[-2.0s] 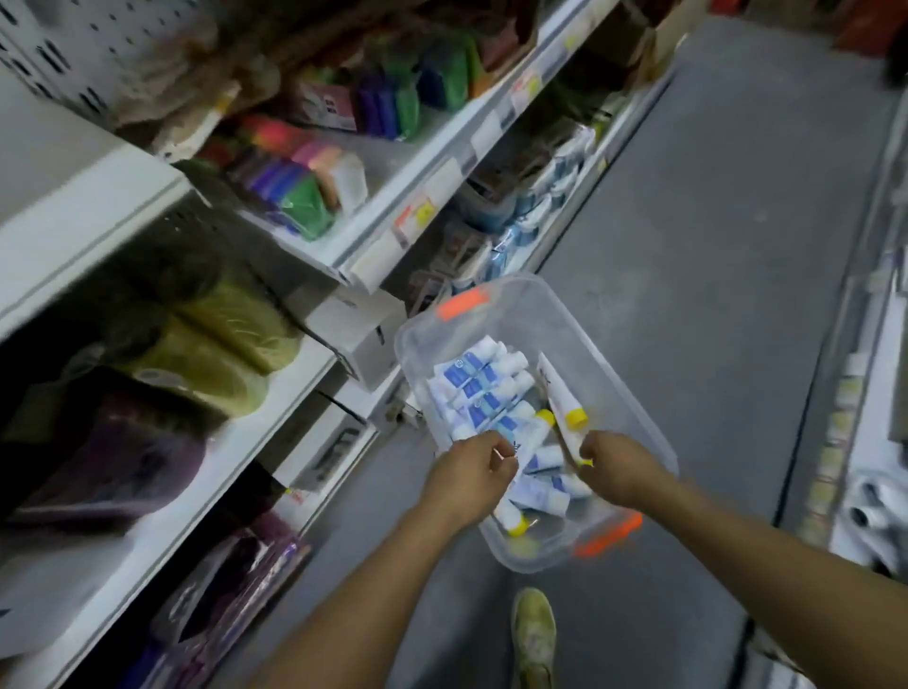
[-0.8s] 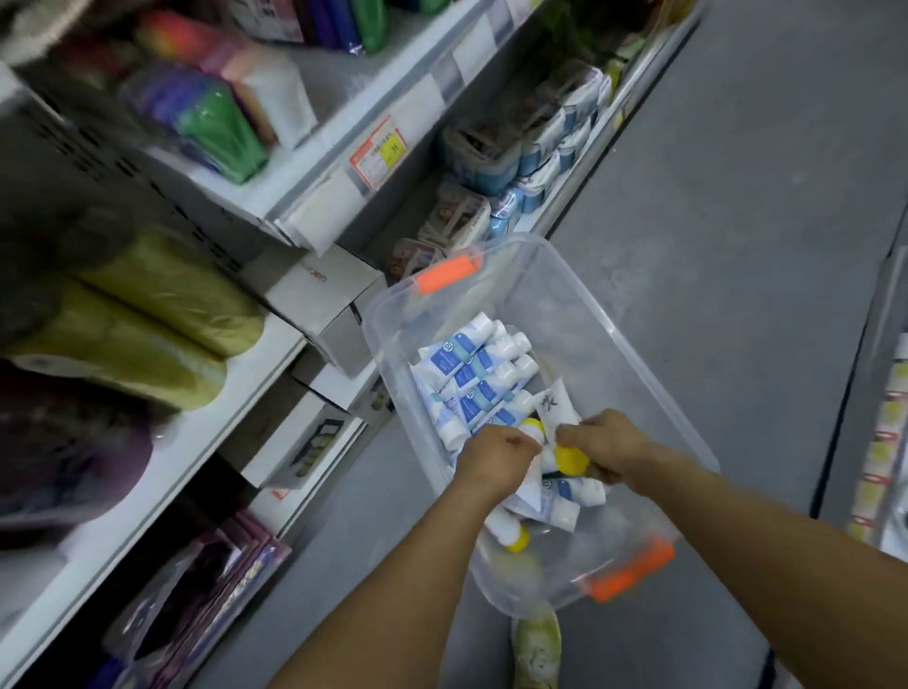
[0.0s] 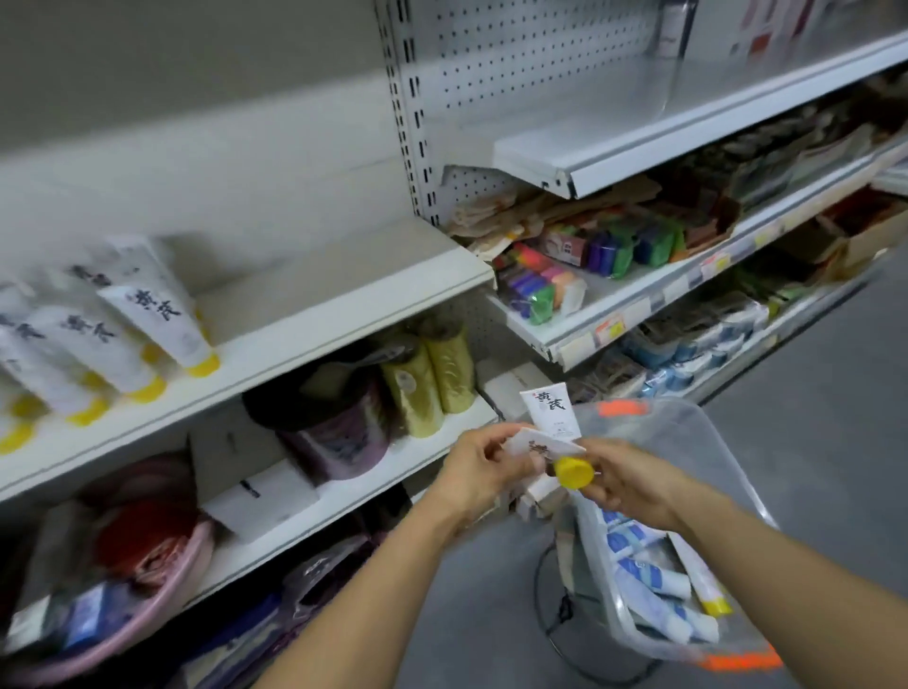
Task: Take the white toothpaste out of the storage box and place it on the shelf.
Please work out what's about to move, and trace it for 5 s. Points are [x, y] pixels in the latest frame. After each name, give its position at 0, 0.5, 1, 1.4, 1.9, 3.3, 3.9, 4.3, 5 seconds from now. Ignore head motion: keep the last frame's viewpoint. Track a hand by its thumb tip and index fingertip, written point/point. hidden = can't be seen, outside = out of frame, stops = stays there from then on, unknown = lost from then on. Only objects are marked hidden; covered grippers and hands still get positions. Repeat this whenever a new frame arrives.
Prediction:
white toothpaste tube with yellow cap: [555, 422] [326, 371] outside outside outside outside stops
white toothpaste tube with yellow cap: [536, 448] [225, 466] outside outside outside [27, 391] [18, 388] stops
left hand: [541, 467]/[543, 447] [244, 451]/[247, 443] outside outside outside outside [49, 478]/[43, 484] [294, 452]/[291, 455] [660, 517]/[660, 520]
right hand: [563, 451]/[555, 460] [307, 445]/[306, 408] outside outside outside [58, 443]/[78, 407] [108, 439]/[117, 411] [360, 431]/[367, 410] [741, 539]/[739, 540]

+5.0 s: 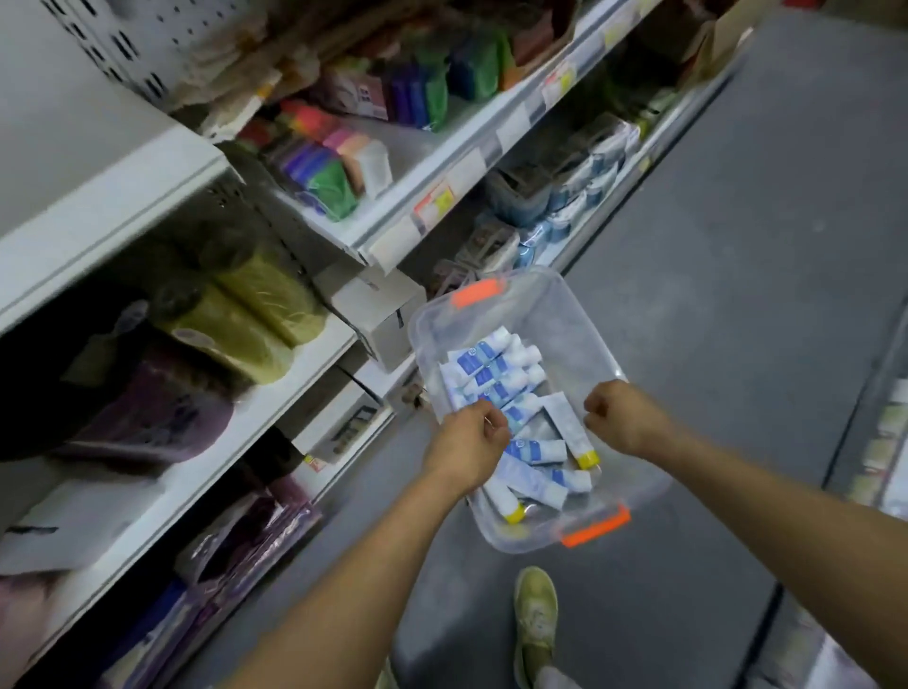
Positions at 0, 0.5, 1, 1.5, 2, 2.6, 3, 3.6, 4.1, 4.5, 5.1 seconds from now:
white toothpaste tube with yellow cap: [569, 429] [564, 415] [560, 412] [560, 414] [560, 433] [392, 377] outside outside outside outside outside
white toothpaste tube with yellow cap: [499, 496] [509, 497] [516, 498] [511, 481] [527, 452] [316, 451] outside outside outside outside outside
left hand: [504, 427]/[504, 430] [515, 476]/[511, 460] [512, 480]/[510, 465] [522, 458]/[516, 445] [530, 444]/[522, 437] [304, 410]/[315, 408] outside outside outside outside outside
right hand: [591, 419]/[591, 417] [572, 447]/[583, 436] [575, 440]/[574, 431] [572, 446]/[576, 436] [549, 452]/[567, 461] [409, 404]/[417, 404] outside outside outside outside outside

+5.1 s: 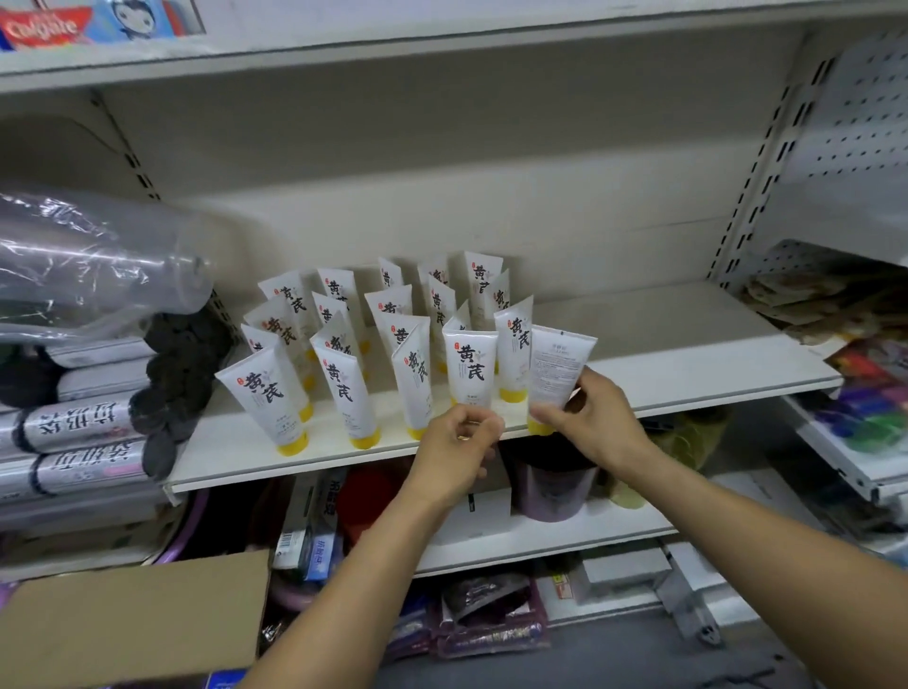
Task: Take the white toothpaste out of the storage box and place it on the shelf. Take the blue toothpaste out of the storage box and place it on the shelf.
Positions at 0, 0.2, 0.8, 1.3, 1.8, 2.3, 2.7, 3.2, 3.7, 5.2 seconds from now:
white toothpaste tube with yellow cap: [555, 376] [541, 374] [536, 367] [526, 363] stops
blue and white toothpaste tube: outside outside outside outside outside outside outside outside outside [613, 263]
blue and white toothpaste tube: hidden hidden hidden hidden hidden [904, 666] [902, 665] outside outside [609, 316]
left hand: [497, 415]/[499, 419] [494, 425]/[499, 426] [508, 431]/[510, 433] [694, 534]/[689, 528] outside outside outside outside outside [623, 340]/[600, 333]
right hand: [532, 409]/[541, 382] [520, 399]/[531, 376] [532, 405]/[549, 380] [756, 564]/[754, 537] outside outside outside outside outside [608, 295]/[606, 279]

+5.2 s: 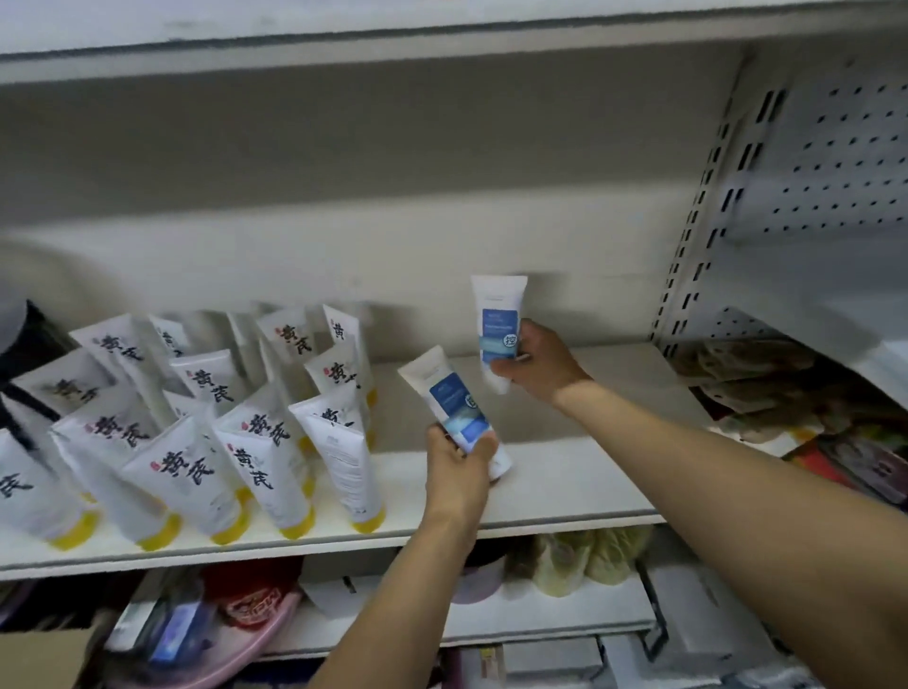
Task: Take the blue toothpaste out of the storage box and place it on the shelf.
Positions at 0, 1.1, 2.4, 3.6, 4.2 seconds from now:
blue and white toothpaste tube: [498, 330] [474, 326] stops
blue and white toothpaste tube: [455, 409] [513, 347] [517, 326] stops
left hand: [493, 431]/[469, 418] [534, 400]/[504, 371] [558, 449]/[558, 432] outside outside
right hand: [493, 367]/[498, 345] [504, 392]/[508, 383] [643, 457]/[636, 429] outside outside

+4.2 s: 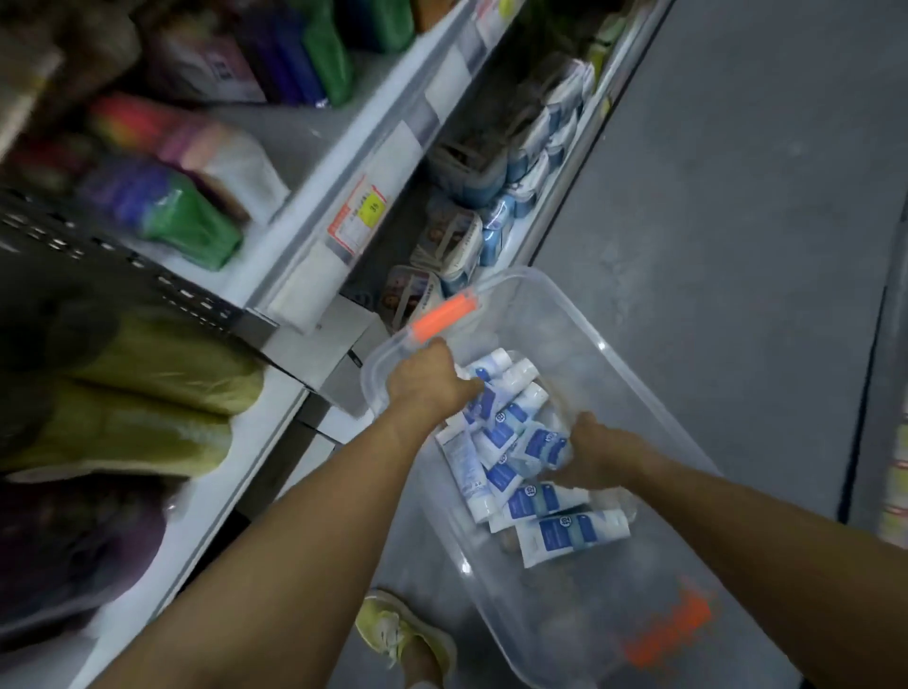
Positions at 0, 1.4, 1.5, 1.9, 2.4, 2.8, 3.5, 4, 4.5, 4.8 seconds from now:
blue and white toothpaste tube: [546, 448] outside outside outside outside stops
blue and white toothpaste tube: [480, 371] outside outside outside outside outside outside outside stops
left hand: [478, 378]/[442, 364] outside outside outside outside outside outside outside [232, 423]/[230, 407] [479, 427]/[467, 423]
right hand: [535, 478]/[574, 429] outside outside outside outside outside outside outside [306, 342]/[295, 309] [536, 395]/[523, 376]

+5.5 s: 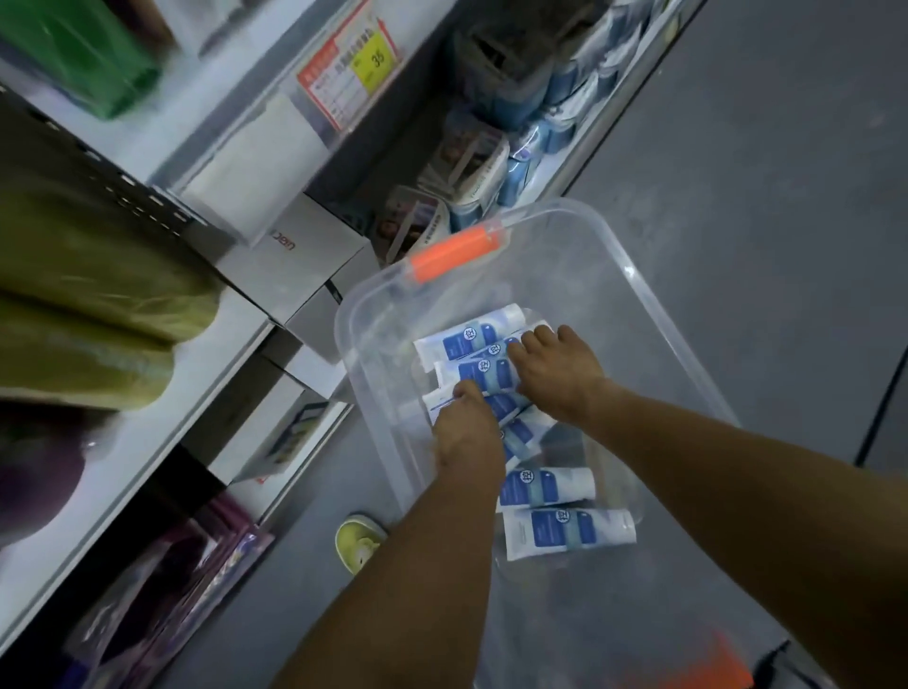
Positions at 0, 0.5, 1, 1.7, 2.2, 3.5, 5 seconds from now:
blue and white toothpaste tube: [490, 372] [530, 397] [290, 349] hidden outside outside outside
blue and white toothpaste tube: [443, 408] [444, 384] outside hidden hidden hidden hidden
left hand: [477, 425]/[456, 387] [482, 412]/[465, 381] [72, 570]/outside unknown
right hand: [521, 375]/[519, 344] [525, 415]/[541, 416] [278, 510]/[247, 457] unknown

